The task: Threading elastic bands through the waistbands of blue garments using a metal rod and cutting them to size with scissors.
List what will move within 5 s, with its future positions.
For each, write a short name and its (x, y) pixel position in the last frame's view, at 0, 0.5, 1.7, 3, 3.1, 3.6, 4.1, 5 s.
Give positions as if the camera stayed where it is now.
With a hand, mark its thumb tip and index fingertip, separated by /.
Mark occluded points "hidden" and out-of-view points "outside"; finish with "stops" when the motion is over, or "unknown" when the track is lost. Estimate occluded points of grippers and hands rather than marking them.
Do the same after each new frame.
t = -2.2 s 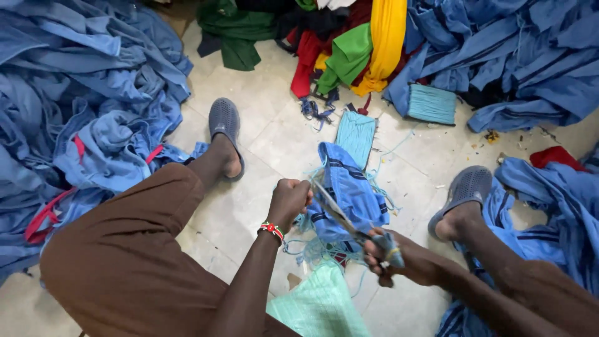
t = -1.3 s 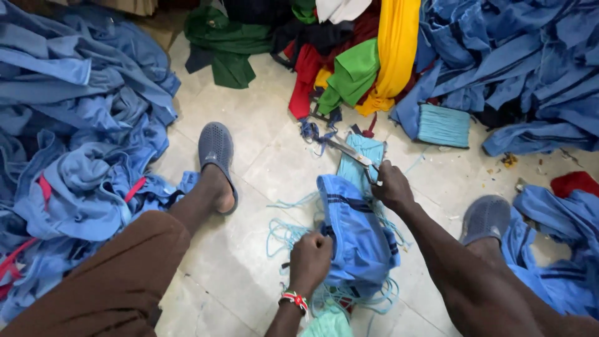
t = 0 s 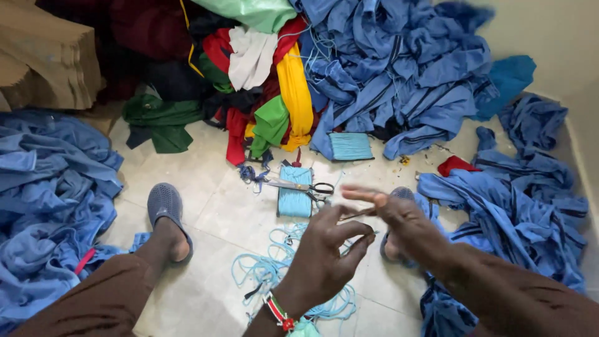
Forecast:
thin metal threading rod: (360, 215) (322, 206) (343, 251) (332, 266) (333, 267) (313, 231) (364, 273) hidden
light blue elastic cord: (285, 276) (316, 286) (318, 307) (321, 309) (321, 311) (320, 301) (323, 307) (308, 280)
left hand: (369, 243)/(369, 241) (306, 211)/(322, 187) (348, 236)/(350, 235) (347, 241)/(346, 229) (350, 239)/(346, 210) (331, 232)/(339, 225) (342, 245)/(348, 222) (310, 316)/(309, 300)
right hand: (380, 195)/(346, 195) (348, 216)/(331, 218) (361, 218)/(355, 210) (350, 233)/(346, 227) (353, 228)/(349, 224) (442, 182)/(439, 176) (357, 239)/(348, 262) (443, 250)/(457, 246)

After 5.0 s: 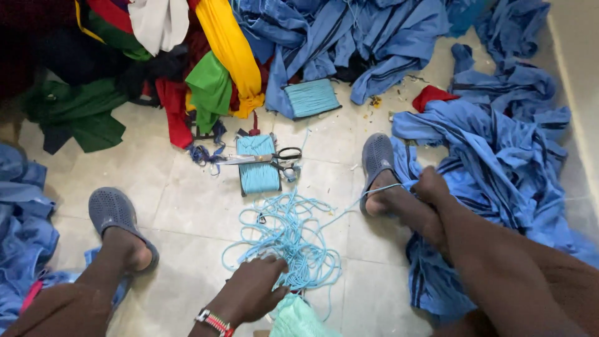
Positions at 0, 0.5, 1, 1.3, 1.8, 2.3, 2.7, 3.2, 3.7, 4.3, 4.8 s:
blue garment with dark stripes: (459, 140) (460, 119) hidden (236, 223) (142, 220) (102, 310) (132, 332) outside hidden outside outside
thin metal threading rod: hidden hidden hidden hidden (319, 91) (259, 125) (267, 119) (255, 131) (315, 75) (294, 197) (286, 186)
light blue elastic cord: (288, 243) (291, 240) hidden outside outside outside outside hidden outside outside outside
left hand: (285, 289)/(282, 273) (279, 285)/(278, 267) (189, 147)/(208, 151) (136, 149)/(117, 133) (157, 174)/(146, 119) (160, 165)/(148, 158) (149, 215)/(156, 209) (253, 277)/(242, 186) (234, 291)/(265, 204) (235, 253)/(257, 202) (235, 253)/(259, 201)
right hand: (413, 186)/(425, 179) (463, 123)/(475, 125) (512, 58)/(473, 35) (346, 170)/(346, 179) (319, 160)/(332, 145) (273, 169)/(300, 167) (262, 190)/(292, 149) (272, 161)/(304, 175) (321, 119)/(347, 129) (320, 172)/(347, 207) (311, 161)/(336, 205)

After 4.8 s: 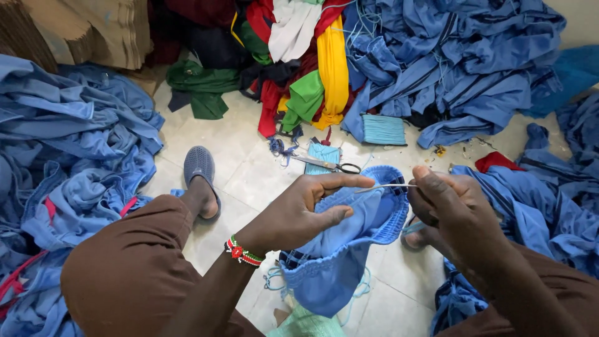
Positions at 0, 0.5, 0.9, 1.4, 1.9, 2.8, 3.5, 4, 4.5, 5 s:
blue garment with dark stripes: (339, 242) (335, 247) (338, 246) (354, 228) (359, 228) (363, 223) (361, 229) (370, 216) (369, 218) (368, 236)
thin metal threading rod: (388, 186) (368, 207) hidden hidden hidden hidden hidden hidden hidden hidden
light blue elastic cord: (276, 279) (360, 282) (333, 276) stops
left hand: (344, 217)/(373, 187) (352, 234)/(374, 194) (351, 214)/(381, 196) (340, 198)/(341, 186) (350, 196)/(349, 188) (371, 195)/(352, 212) (356, 190)/(360, 185) (355, 196)/(361, 189) (328, 208)/(356, 196) (369, 204)/(361, 216)
right hand: (417, 174)/(427, 215) (374, 201)/(377, 220) (371, 211)/(383, 215) (377, 187)/(375, 180) (391, 170)/(375, 171) (389, 177)/(352, 186) (360, 196)/(364, 175) (406, 183)/(406, 185) (391, 180)/(393, 174) (393, 177)/(358, 195)

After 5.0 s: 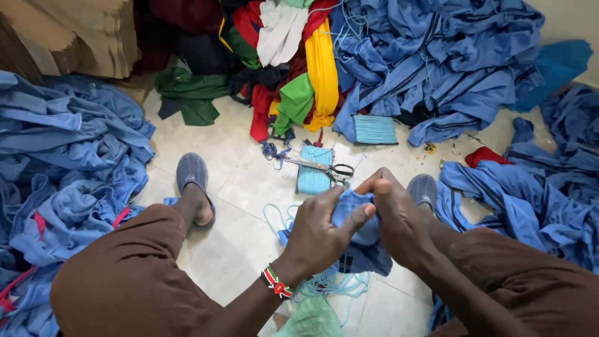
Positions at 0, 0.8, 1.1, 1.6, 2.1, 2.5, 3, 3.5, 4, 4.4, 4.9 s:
blue garment with dark stripes: (360, 236) (360, 234) (354, 239) (349, 239) (360, 227) (360, 225) (356, 246) (365, 217) (363, 208) (353, 229) (350, 224)
left hand: (360, 204)/(353, 217) (345, 207)/(346, 205) (345, 204)/(347, 206) (348, 208)/(346, 206) (336, 210)/(347, 198) (324, 223)/(345, 190) (349, 216)/(347, 226) (351, 199)/(345, 227) (339, 199)/(326, 238) (323, 198)/(327, 194) (308, 213)/(325, 194)
right hand: (382, 176)/(349, 195) (369, 202)/(384, 204) (357, 206)/(355, 202) (354, 209)/(358, 202) (373, 196)/(372, 194) (358, 196)/(366, 193) (361, 194)/(359, 210) (410, 182)/(417, 195) (415, 174)/(424, 166) (358, 187)/(366, 193) (369, 198)/(372, 195)

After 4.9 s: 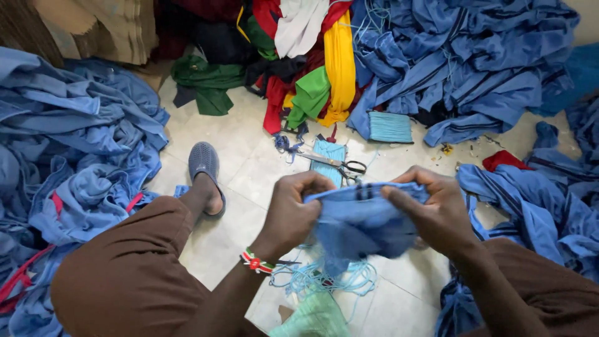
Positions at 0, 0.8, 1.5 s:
blue garment with dark stripes: (363, 222) (368, 224) (359, 236)
left hand: (321, 208)/(340, 190) (338, 215)/(360, 197) (339, 214)/(356, 194)
right hand: (385, 196)/(387, 194) (379, 191)/(384, 191) (373, 194)/(374, 195)

